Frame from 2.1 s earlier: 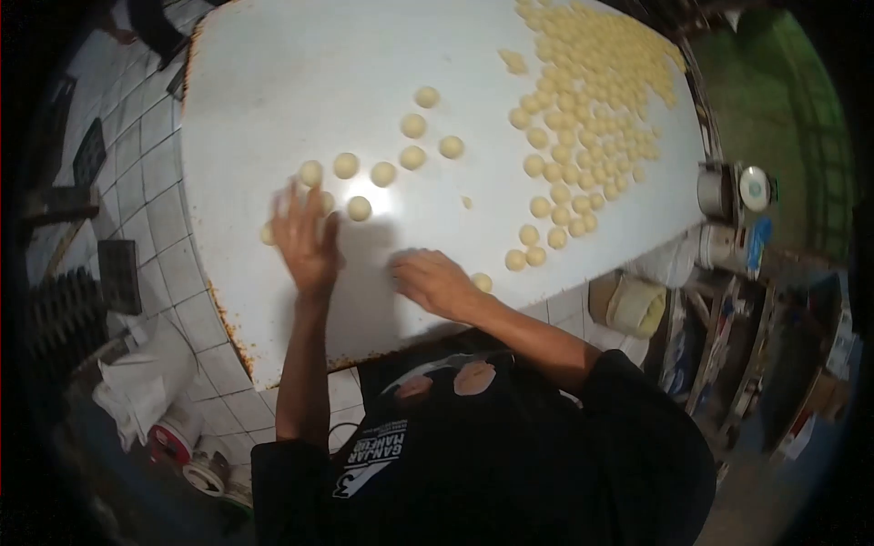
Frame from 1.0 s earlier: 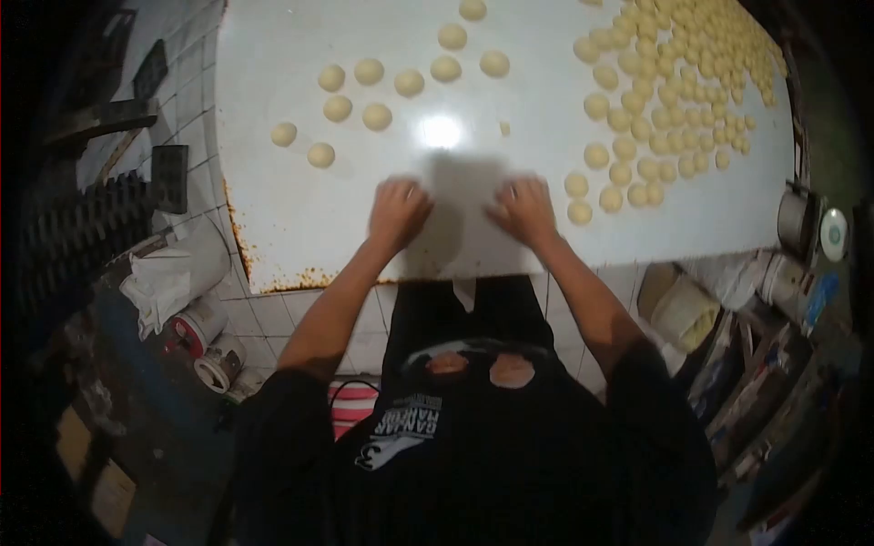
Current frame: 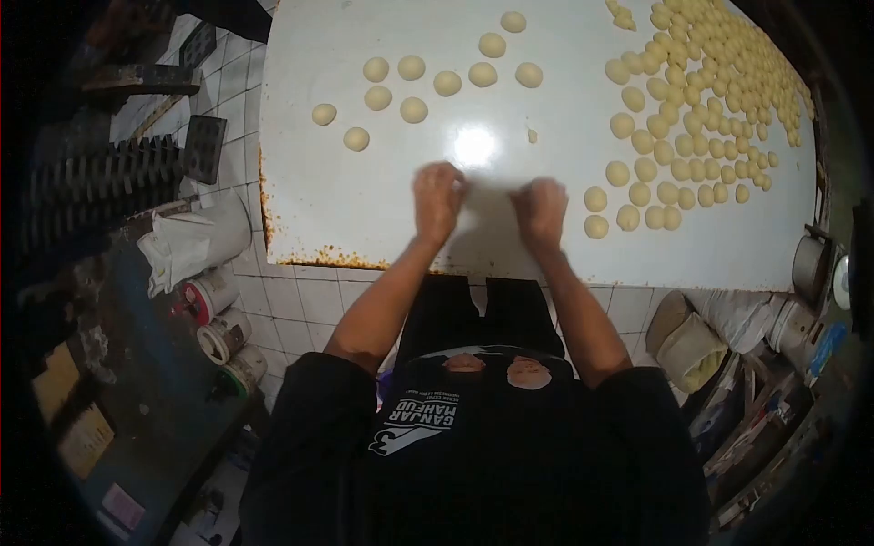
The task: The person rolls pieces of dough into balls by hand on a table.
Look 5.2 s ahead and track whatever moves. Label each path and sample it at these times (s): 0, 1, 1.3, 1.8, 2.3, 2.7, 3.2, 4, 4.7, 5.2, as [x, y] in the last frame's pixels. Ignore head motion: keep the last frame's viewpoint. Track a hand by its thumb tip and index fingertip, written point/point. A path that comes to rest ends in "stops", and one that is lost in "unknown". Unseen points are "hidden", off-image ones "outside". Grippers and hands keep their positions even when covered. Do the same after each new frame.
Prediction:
pale yellow dough ball: [440, 186] [430, 74] [428, 41] stops
pale yellow dough ball: [538, 202] [477, 88] [454, 54] stops
pale yellow dough ball: hidden [627, 168] [634, 178] [427, 195] [458, 211] [440, 214] [437, 164] [441, 203] hidden hidden
pale yellow dough ball: hidden [639, 210] [678, 229] [556, 205] [513, 202] [526, 189] [535, 153] [539, 189] [546, 41] [546, 41]
left hand: [461, 192]/[456, 186] [480, 42]/[478, 21] [631, 185]/[636, 164] [460, 201]/[450, 191] [468, 198]/[464, 192] [458, 210]/[458, 203] [454, 174]/[451, 173] [459, 204]/[456, 190] [625, 67]/[632, 58] [493, 182]/[490, 170]
right hand: [515, 209]/[522, 197] [562, 225]/[569, 211] [664, 224]/[669, 212] [541, 203]/[548, 187] [496, 193]/[504, 187] [510, 178]/[519, 176] [507, 168]/[520, 165] [528, 195]/[532, 174] [615, 170]/[625, 152] [686, 129]/[684, 123]

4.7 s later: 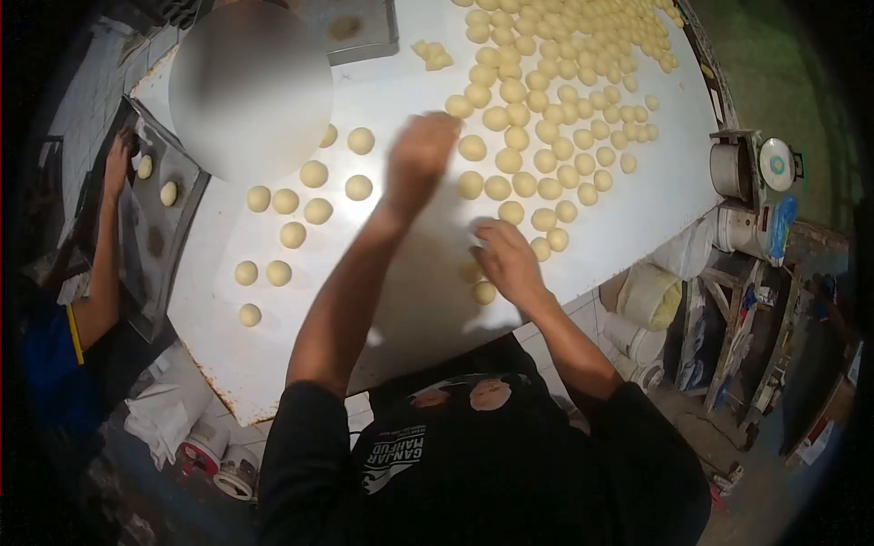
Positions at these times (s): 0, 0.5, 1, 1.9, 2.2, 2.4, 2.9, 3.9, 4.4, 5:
pale yellow dough ball: hidden [363, 319] [336, 349] [354, 326] [350, 325] [344, 312] [414, 292] [414, 149] [396, 132] [396, 132]
pale yellow dough ball: hidden [530, 145] [426, 318] [428, 306] [433, 303] [414, 281] [386, 170] [399, 158] stops
pale yellow dough ball: hidden hidden hidden hidden hidden hidden hidden hidden [450, 125] [424, 324]
pale yellow dough ball: hidden hidden hidden hidden hidden hidden hidden hidden [489, 119] [586, 259]
left hand: [442, 141]/[446, 125] [369, 317]/[362, 306] [363, 343]/[357, 342] [370, 324]/[366, 322] [370, 322]/[363, 317] [362, 319]/[338, 306] [402, 309]/[395, 281] [376, 326]/[358, 305] [454, 141]/[454, 124] [422, 296]/[415, 300]
right hand: [471, 254]/[473, 234] [534, 164]/[529, 158] [403, 323]/[409, 313] [394, 301]/[408, 293] [400, 301]/[412, 295] [396, 297]/[407, 287] [377, 203]/[397, 177] [395, 175]/[406, 154] [503, 123]/[500, 112] [575, 251]/[588, 245]

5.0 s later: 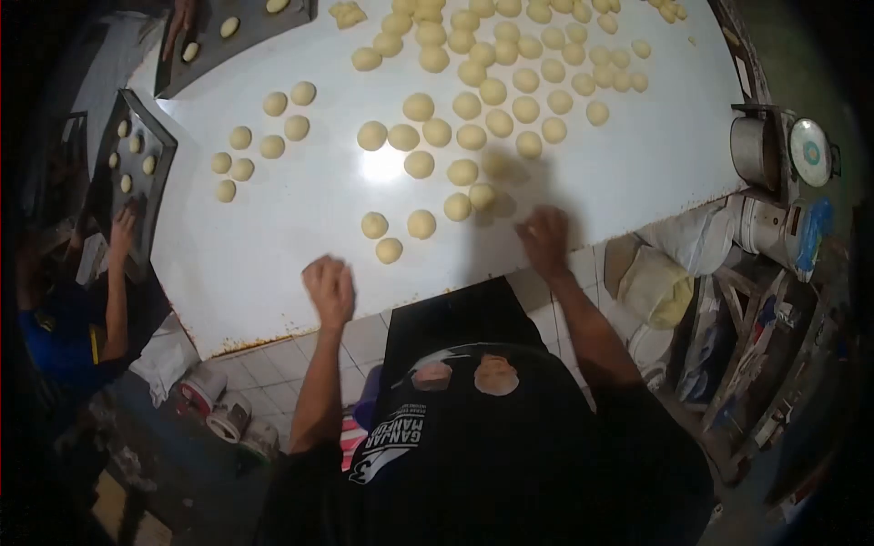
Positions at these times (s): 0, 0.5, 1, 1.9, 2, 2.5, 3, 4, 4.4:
pale yellow dough ball: [328, 278] [343, 255] [515, 247] [536, 235] [522, 213] [572, 190] [569, 168] [337, 93] [337, 93]
pale yellow dough ball: [542, 228] [568, 177] [596, 196] [604, 179] [578, 159] [343, 117] stops
left hand: [328, 250]/[322, 253] [358, 252]/[359, 250] [548, 240]/[550, 232] [558, 226]/[554, 219] [548, 220]/[544, 210] [584, 211]/[566, 187] [585, 263]/[575, 249] [599, 235]/[600, 217] [695, 64]/[690, 52]
right hand: [517, 215]/[534, 209] [542, 180]/[556, 184] [577, 210]/[585, 199] [594, 187]/[588, 170] [575, 169]/[564, 145] [457, 150]/[461, 145] [579, 203]/[579, 188] [502, 156]/[493, 130] [682, 69]/[682, 71]

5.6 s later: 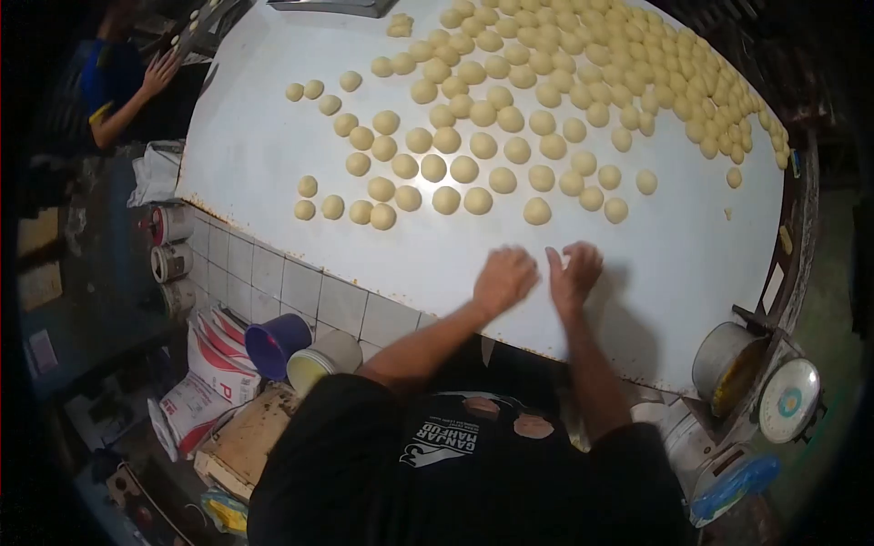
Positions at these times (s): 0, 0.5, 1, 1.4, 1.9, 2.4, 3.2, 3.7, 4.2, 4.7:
pale yellow dough ball: [509, 270] [472, 290] [506, 274] [481, 281] [497, 269] [283, 115] [333, 73] stops
pale yellow dough ball: [574, 263] [569, 296] [560, 271] [580, 274] [570, 271] [327, 70] [349, 81] stops
pale yellow dough ball: hidden hidden hidden hidden hidden hidden [725, 123] [689, 175] [481, 296] [526, 284]
pale yellow dough ball: hidden hidden hidden hidden hidden hidden [715, 146] [691, 214] [582, 314] [568, 276]
left hand: [529, 283]/[524, 276] [499, 303]/[502, 294] [524, 275]/[519, 269] [510, 284]/[508, 277] [499, 274]/[499, 260] [270, 112]/[254, 104] [681, 149]/[687, 127] [663, 202]/[657, 184] [504, 310]/[505, 304] [538, 286]/[533, 280]
right hand: [540, 274]/[555, 269] [538, 300]/[550, 290] [537, 268]/[551, 262] [554, 277]/[567, 269] [556, 266]/[566, 254] [311, 75]/[322, 52] [705, 187]/[711, 189] [683, 215]/[692, 214] [561, 306]/[569, 298] [545, 276]/[560, 270]

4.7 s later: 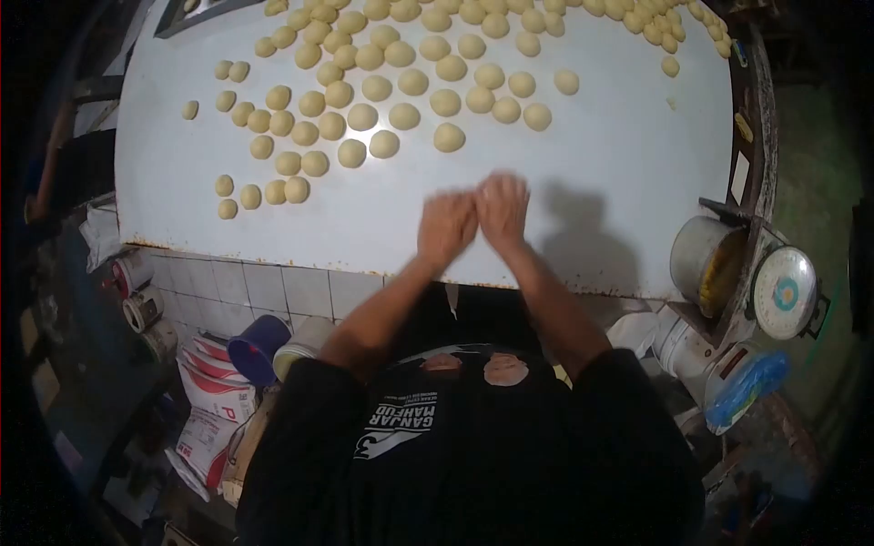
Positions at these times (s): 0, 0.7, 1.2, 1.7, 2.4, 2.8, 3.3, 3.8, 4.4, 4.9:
pale yellow dough ball: [449, 214] [432, 227] [446, 184] [411, 185] [414, 202] [221, 168] hidden hidden hidden hidden
pale yellow dough ball: [501, 197] [520, 210] [513, 171] [525, 156] [500, 223] [383, 152] [213, 93] stops
pale yellow dough ball: hidden hidden hidden hidden hidden hidden hidden hidden [616, 62] [426, 245]
pale yellow dough ball: hidden hidden hidden hidden hidden hidden hidden hidden [641, 67] [521, 241]
left hand: [468, 214]/[461, 208] [460, 224]/[455, 218] [461, 187]/[454, 178] [435, 193]/[429, 187] [432, 219]/[408, 187] [252, 171]/[234, 152] [190, 118]/[183, 105] [576, 43]/[582, 24] [613, 73]/[616, 53] [453, 250]/[451, 237]
right hand: [474, 201]/[488, 192] [491, 209]/[498, 197] [494, 181]/[506, 171] [508, 175]/[517, 166] [499, 234]/[501, 206] [342, 170]/[349, 136] [190, 131]/[183, 116] [634, 140]/[633, 144] [647, 71]/[654, 67] [498, 239]/[505, 227]

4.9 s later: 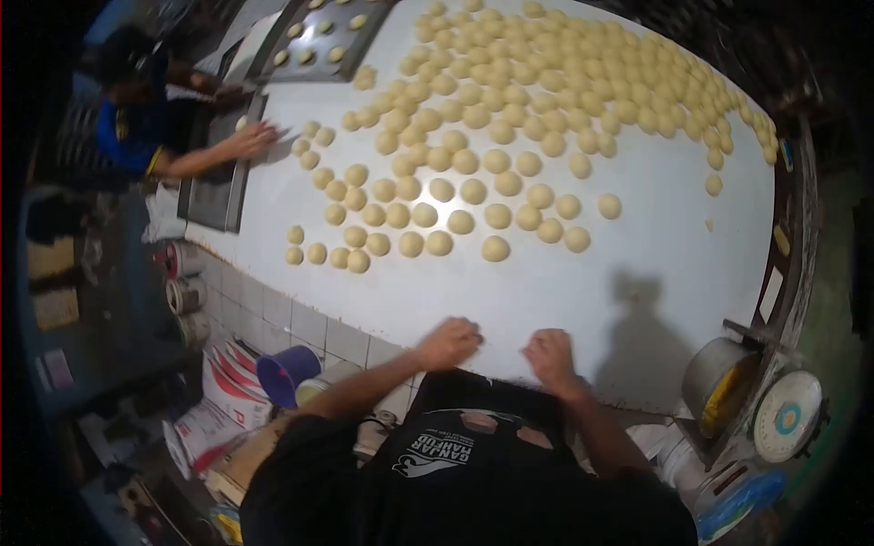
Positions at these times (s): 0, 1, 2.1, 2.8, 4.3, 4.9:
pale yellow dough ball: [459, 337] [446, 325] [443, 301] [400, 326] [424, 329] [366, 286]
pale yellow dough ball: [544, 348] [545, 320] [496, 234] [320, 141] stops
left hand: [482, 346]/[481, 335] [473, 324]/[468, 319] [452, 307]/[450, 294] [415, 344]/[408, 321] [384, 388]/[373, 371] [337, 328]/[326, 309]
right hand: [522, 344]/[531, 335] [519, 319]/[526, 315] [459, 236]/[462, 228] [414, 321]/[413, 308] [423, 310]/[416, 296] [369, 294]/[361, 269]

